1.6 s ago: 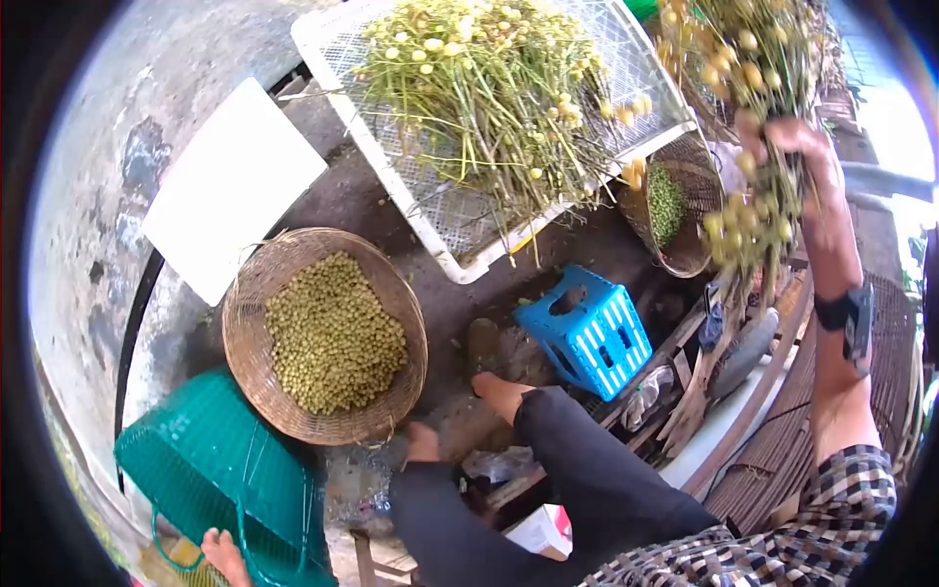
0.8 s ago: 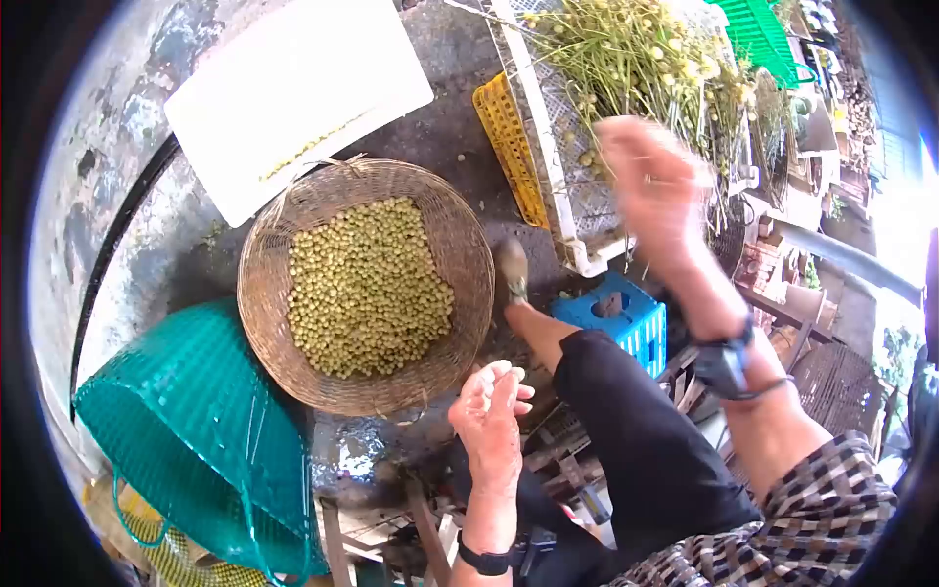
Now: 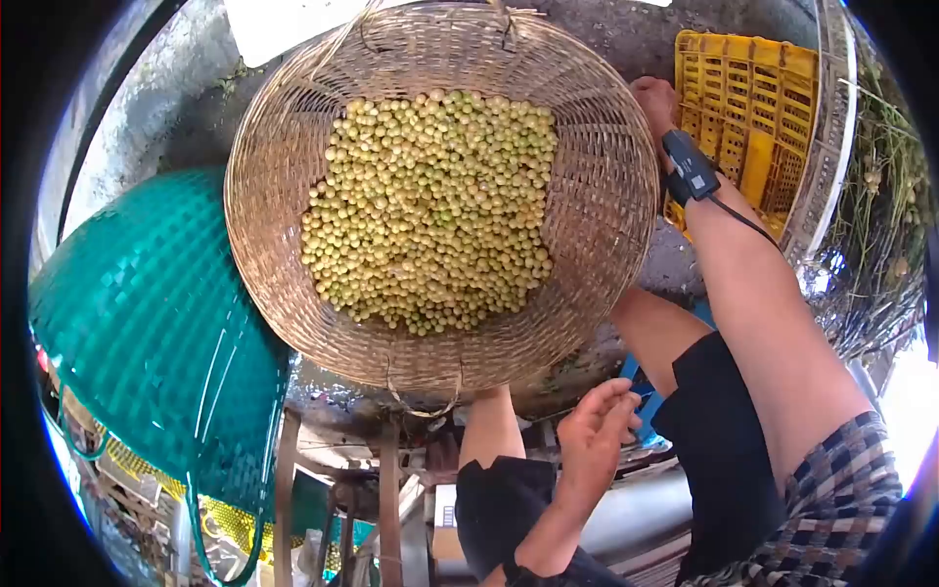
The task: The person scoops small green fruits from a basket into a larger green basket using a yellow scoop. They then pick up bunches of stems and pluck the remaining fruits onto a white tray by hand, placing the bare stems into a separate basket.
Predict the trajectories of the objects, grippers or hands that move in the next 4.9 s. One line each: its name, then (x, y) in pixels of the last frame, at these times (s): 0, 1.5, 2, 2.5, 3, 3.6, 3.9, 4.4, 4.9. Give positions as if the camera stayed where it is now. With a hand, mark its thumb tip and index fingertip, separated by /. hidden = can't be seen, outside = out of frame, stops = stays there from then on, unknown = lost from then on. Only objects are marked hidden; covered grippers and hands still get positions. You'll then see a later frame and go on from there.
yellow-green plastic scoop: hidden (178, 288) (178, 288) (178, 288) (178, 288) (178, 288) (180, 290) (170, 325) hidden
left hand: (623, 398)/(621, 385) (589, 419)/(597, 405) (510, 438)/(532, 423) (437, 455)/(459, 442) (417, 455)/(443, 443) (399, 451)/(415, 440) (331, 469)/(343, 460) (372, 454)/(383, 441) (462, 447)/(478, 430)
right hand: (624, 90)/(630, 87) (500, 368)/(497, 359) (112, 504)/(98, 483) (132, 378)/(134, 347) (149, 346)/(148, 320) (151, 337)/(155, 312) (158, 303)/(168, 284) (143, 349)/(137, 339) unknown

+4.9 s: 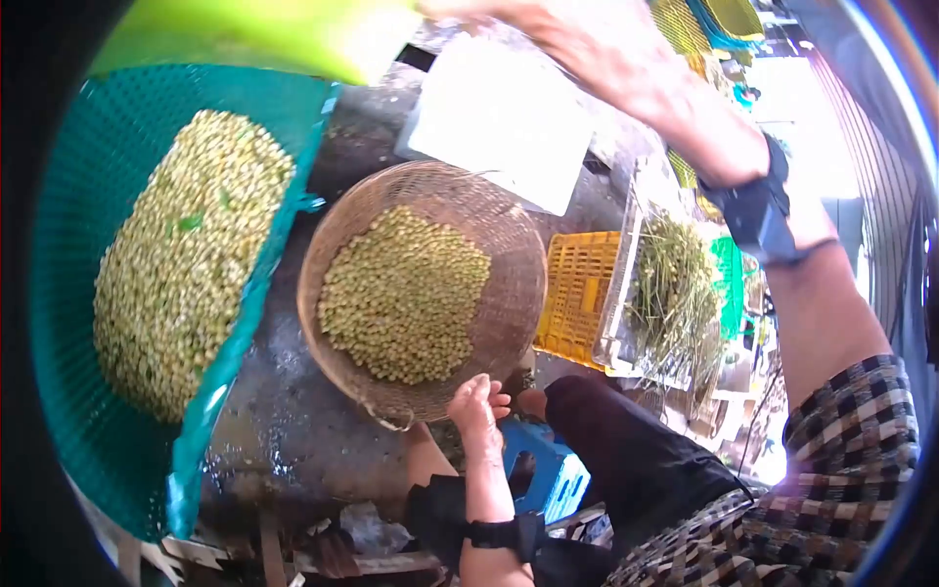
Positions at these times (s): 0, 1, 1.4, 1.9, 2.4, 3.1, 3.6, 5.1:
yellow-green plastic scoop: (264, 35) (487, 370) (536, 346) (547, 321) (532, 317) (487, 346) stops
large pile of fruit-laden stems: (672, 293) (672, 293) (672, 293) (672, 293) (672, 293) (672, 293) (672, 293) (694, 320)
left hand: (483, 377)/(485, 376) (580, 363)/(576, 364) (608, 366)/(606, 369) (586, 388)/(587, 391) (560, 379)/(555, 381) (572, 354)/(562, 354) (559, 319)/(550, 321) (684, 335)/(680, 308)
right hand: (510, 4)/outside (617, 336)/(622, 330) (656, 316)/(654, 307) (633, 301)/(630, 298) (614, 299)/(613, 296) (654, 356)/(656, 348) (711, 370)/(713, 369) (705, 333)/(707, 320)

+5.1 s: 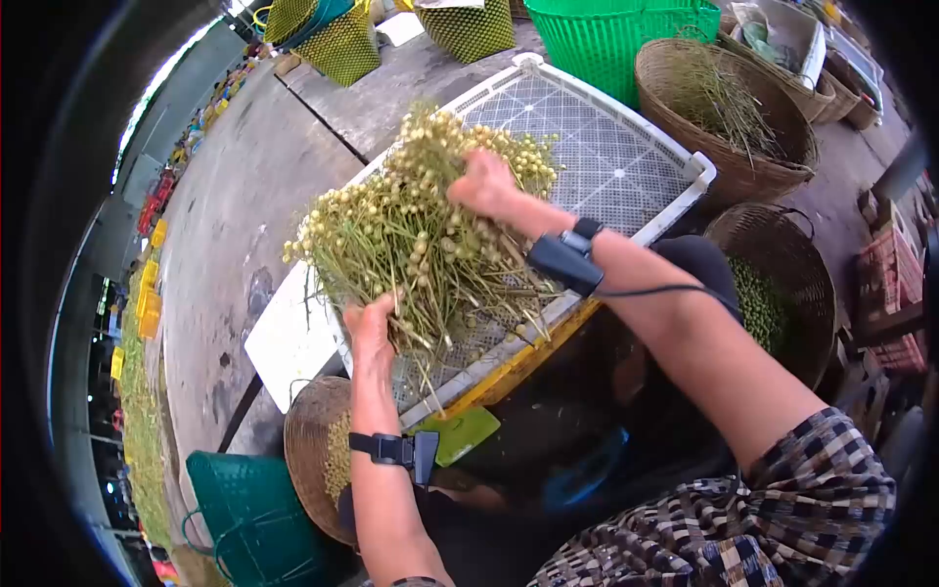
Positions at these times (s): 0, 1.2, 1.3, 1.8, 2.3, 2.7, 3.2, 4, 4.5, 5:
large pile of fruit-laden stems: (418, 235) (414, 221) (414, 221) (425, 225) (438, 215) (461, 204) (430, 242) (449, 199) (500, 177) (472, 192)
left hand: (396, 293)/(367, 285) (431, 310)/(391, 290) (393, 333)/(379, 306) (359, 300)/(350, 294) (385, 235)/(391, 235) (487, 247)/(467, 213) (446, 326)/(441, 302) (388, 370)/(382, 368) (385, 372)/(377, 367) (380, 383)/(371, 379)
right hand: (468, 195)/(463, 175) (414, 268)/(437, 221) (387, 331)/(382, 255) (442, 245)/(417, 201) (445, 130)/(414, 113) (559, 139)/(544, 124) (467, 165)/(457, 155) (463, 230)/(431, 203) (543, 149)/(528, 119) (501, 198)/(485, 174)

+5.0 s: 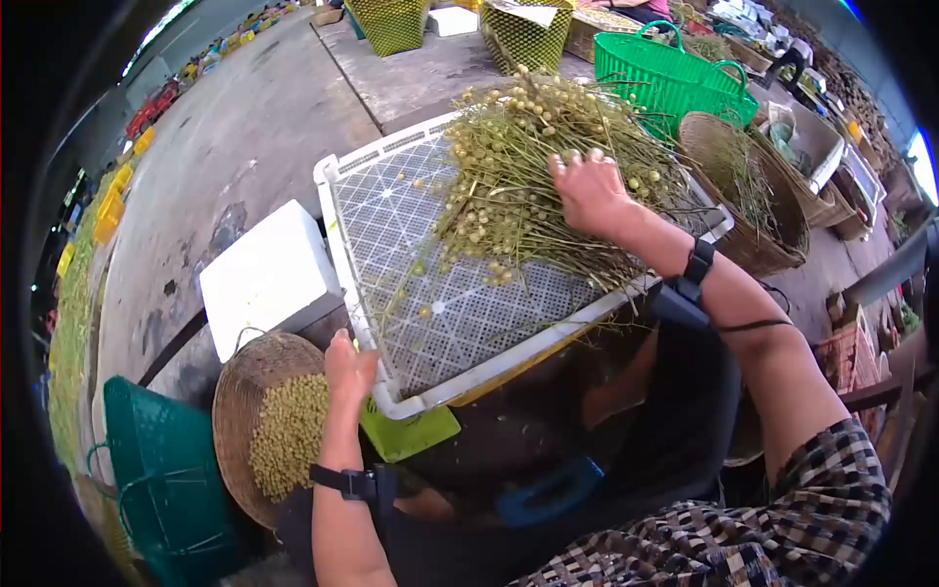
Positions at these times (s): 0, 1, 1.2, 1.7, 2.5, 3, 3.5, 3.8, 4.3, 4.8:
handful of thin green stems: hidden (407, 110) (395, 147) (399, 301) (441, 326) (405, 318) (431, 319) (441, 320) (442, 319) (396, 316)
left hand: (370, 349)/(358, 343) (359, 304)/(354, 299) (397, 274)/(388, 266) (412, 282)/(413, 280) (442, 309)/(452, 339) (422, 307)/(424, 311) (441, 323)/(444, 337) (449, 325)/(451, 339) (448, 326)/(450, 338) (407, 309)/(411, 319)
right hand: (574, 192)/(565, 165) (430, 131)/(436, 130) (451, 162)/(451, 171) (451, 360)/(447, 352) (451, 302)/(444, 302) (455, 288)/(446, 287) (464, 264)/(460, 270) (464, 265)/(462, 270) (463, 299)/(454, 293) (469, 296)/(469, 285)

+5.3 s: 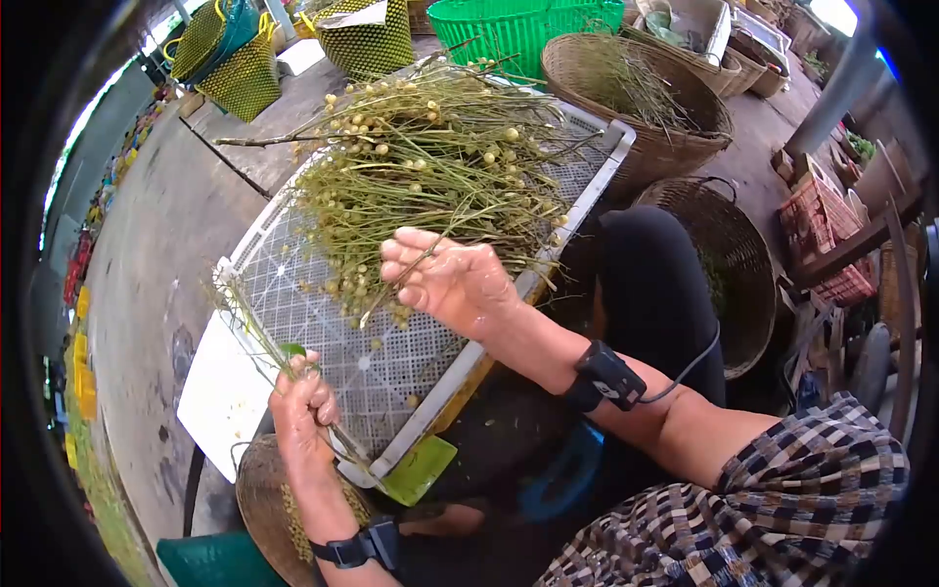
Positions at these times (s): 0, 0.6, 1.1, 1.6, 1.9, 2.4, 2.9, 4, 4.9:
handful of thin green stems: (291, 370) (303, 383) (332, 392) (285, 394) (279, 407) (261, 422) (275, 405) (254, 423) (253, 418)
left hand: (310, 372)/(309, 355) (309, 368)/(319, 367) (343, 373)/(346, 379) (307, 394)/(307, 403) (300, 411)/(302, 414) (262, 400)/(268, 419) (293, 395)/(295, 412) (248, 397)/(268, 400) (264, 411)/(276, 412)
right hand: (426, 268)/(401, 238) (333, 404)/(339, 413) (377, 453)/(381, 443) (369, 316)/(365, 321) (388, 283)/(389, 282) (396, 318)/(394, 307) (378, 368)/(382, 355) (325, 210)/(326, 206) (285, 385)/(281, 375)

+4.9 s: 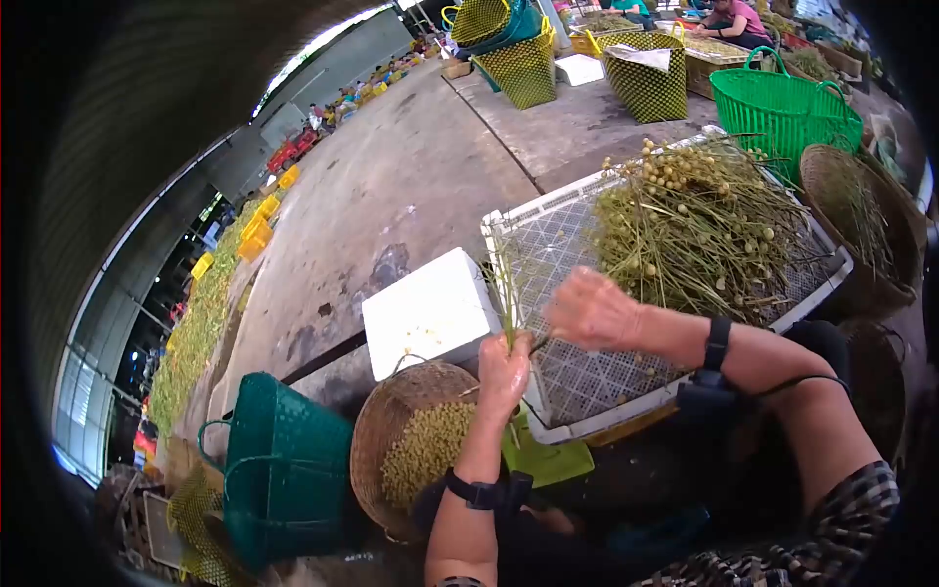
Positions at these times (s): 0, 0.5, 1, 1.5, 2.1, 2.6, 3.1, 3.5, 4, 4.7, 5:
handful of thin green stems: (509, 335) (516, 335) (521, 325) (525, 321) (529, 323) (508, 328) (529, 334) (568, 365) (592, 371) (550, 363) (527, 364)
left hand: (527, 334)/(529, 341) (538, 336)/(536, 345) (542, 329)/(542, 342) (540, 325)/(535, 334) (537, 327)/(528, 335) (536, 320)/(525, 310) (545, 323)/(546, 327) (575, 332)/(586, 347) (602, 365)/(611, 361) (568, 365)/(571, 369) (545, 363)/(547, 370)
right hand: (560, 325)/(561, 316) (628, 270)/(626, 264) (630, 247)/(623, 249) (663, 225)/(651, 220) (635, 331)/(631, 328) (653, 217)/(680, 226) (636, 222)/(640, 225) (579, 307)/(569, 308) (607, 437)/(596, 422) (622, 331)/(626, 323) (637, 320)/(639, 313)

